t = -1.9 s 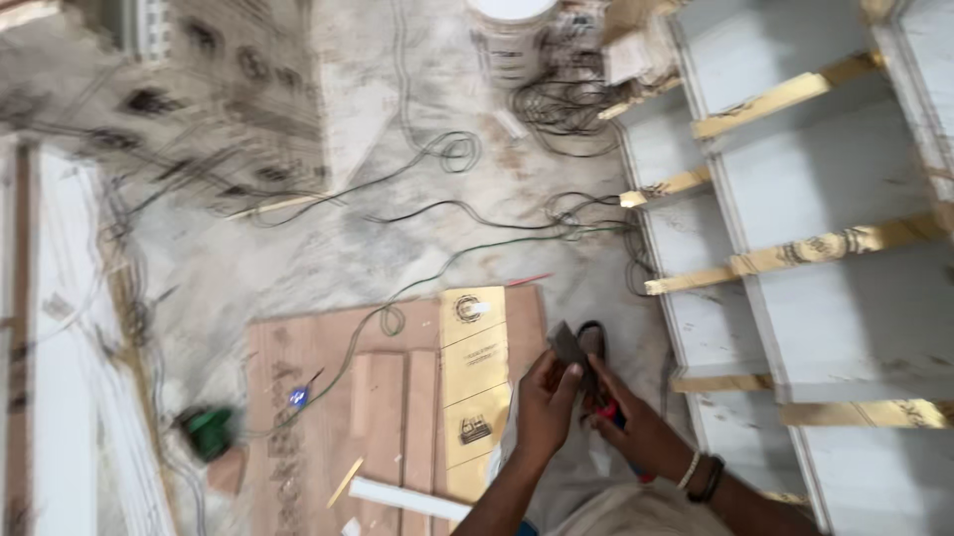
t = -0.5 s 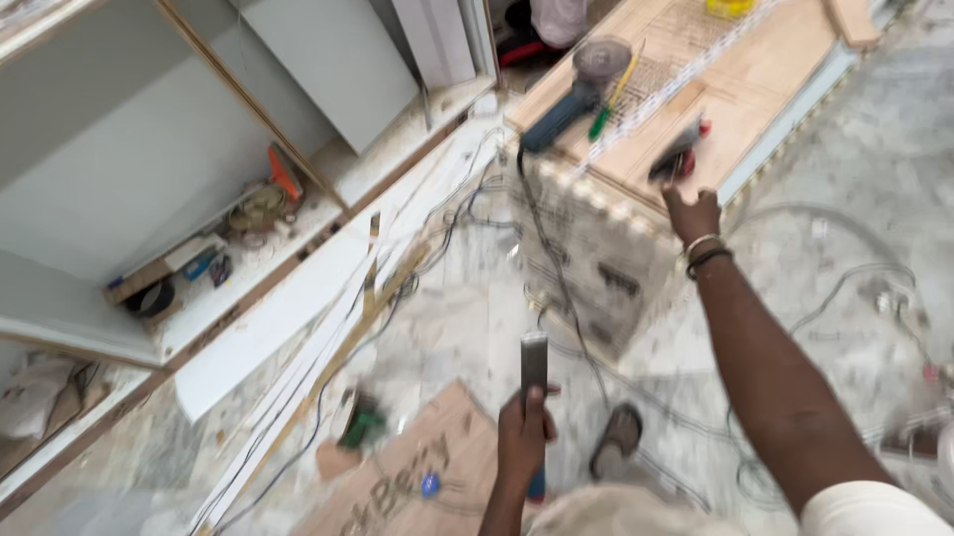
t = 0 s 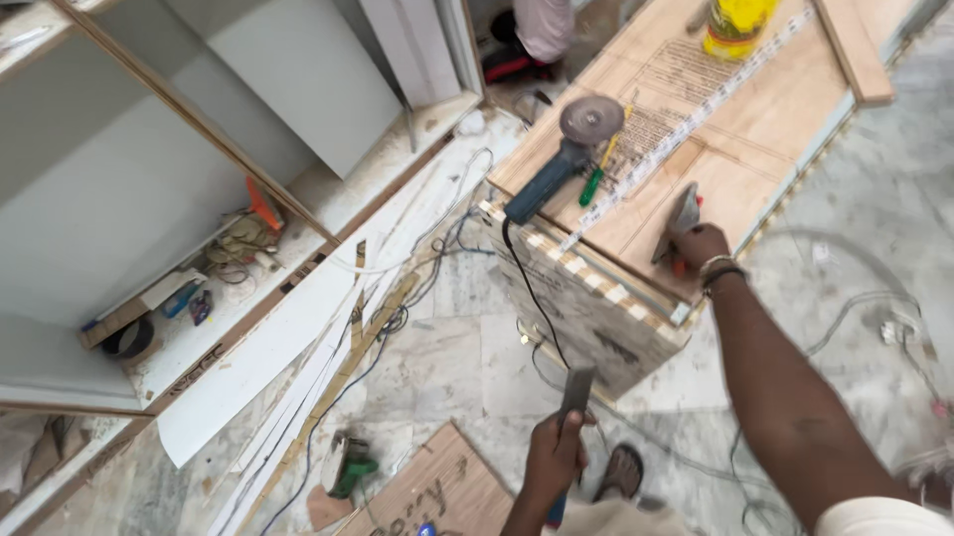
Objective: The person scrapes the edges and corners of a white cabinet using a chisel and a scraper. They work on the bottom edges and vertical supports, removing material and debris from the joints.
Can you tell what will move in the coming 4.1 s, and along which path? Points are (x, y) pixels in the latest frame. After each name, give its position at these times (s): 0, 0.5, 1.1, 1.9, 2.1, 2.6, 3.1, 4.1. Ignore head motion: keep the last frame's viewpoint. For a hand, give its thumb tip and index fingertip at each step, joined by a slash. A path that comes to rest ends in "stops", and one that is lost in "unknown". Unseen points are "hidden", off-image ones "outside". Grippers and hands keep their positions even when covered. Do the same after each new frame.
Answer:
chisel with blue and red handle: (566, 444) outside outside outside outside outside outside outside
metal hand plane with red knob: (678, 228) outside outside hidden hidden hidden hidden hidden
left hand: (578, 416)/(596, 429) outside outside outside unknown
right hand: (668, 229)/(686, 238) outside outside unknown

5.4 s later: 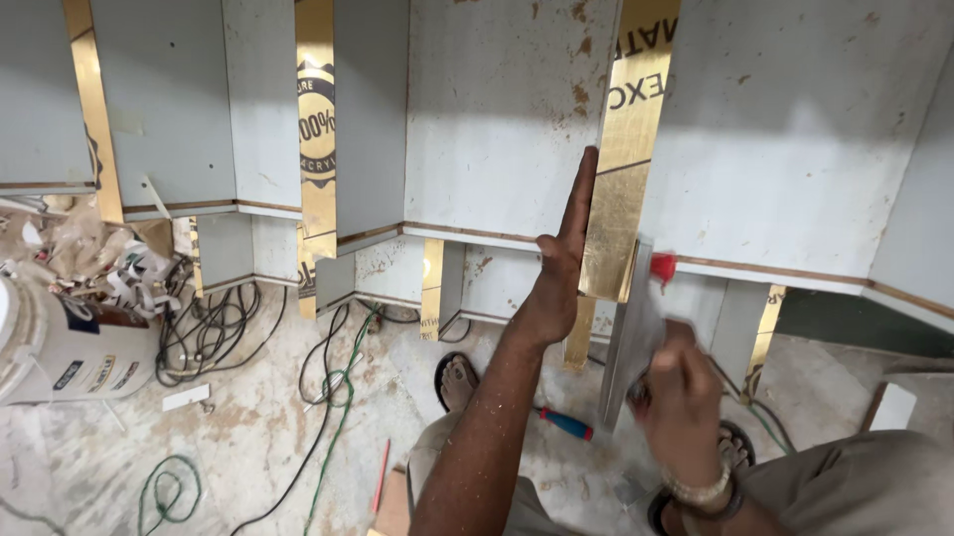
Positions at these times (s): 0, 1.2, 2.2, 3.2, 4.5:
metal hand plane with red knob: (632, 333) (639, 280) (672, 148) (686, 122) (681, 142)
right hand: (672, 325)/(644, 324) (667, 293)/(647, 296) (696, 169)/(676, 180) (707, 146)/(688, 155) (723, 132)/(698, 165)

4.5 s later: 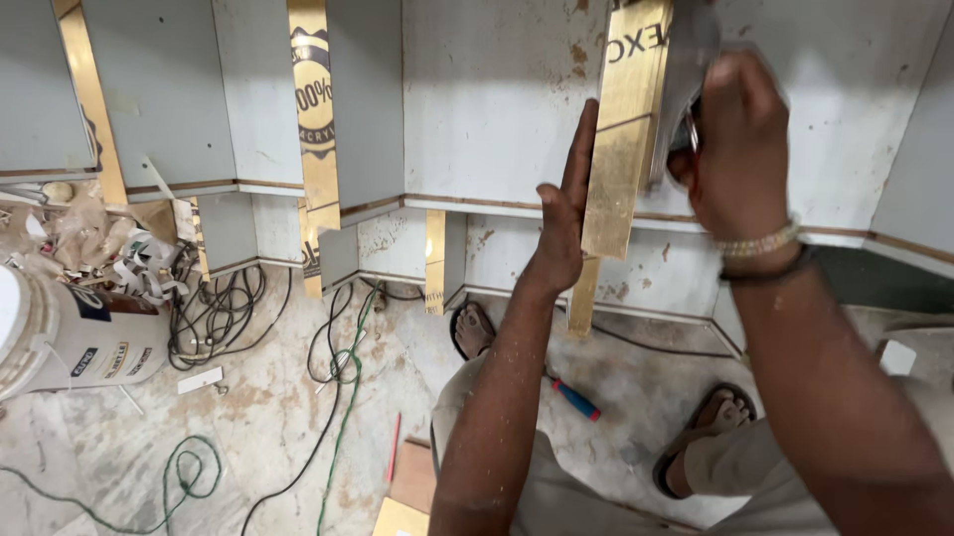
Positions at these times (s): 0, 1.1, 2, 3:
metal hand plane with red knob: (680, 92) (751, 302) (655, 365) (608, 381)
left hand: (543, 196)/(586, 106) (646, 250)/(588, 207) (615, 235)/(610, 228) (604, 215)/(582, 183)
right hand: (723, 78)/(698, 117) (798, 309)/(747, 309) (664, 352)/(641, 359) (609, 410)/(617, 381)

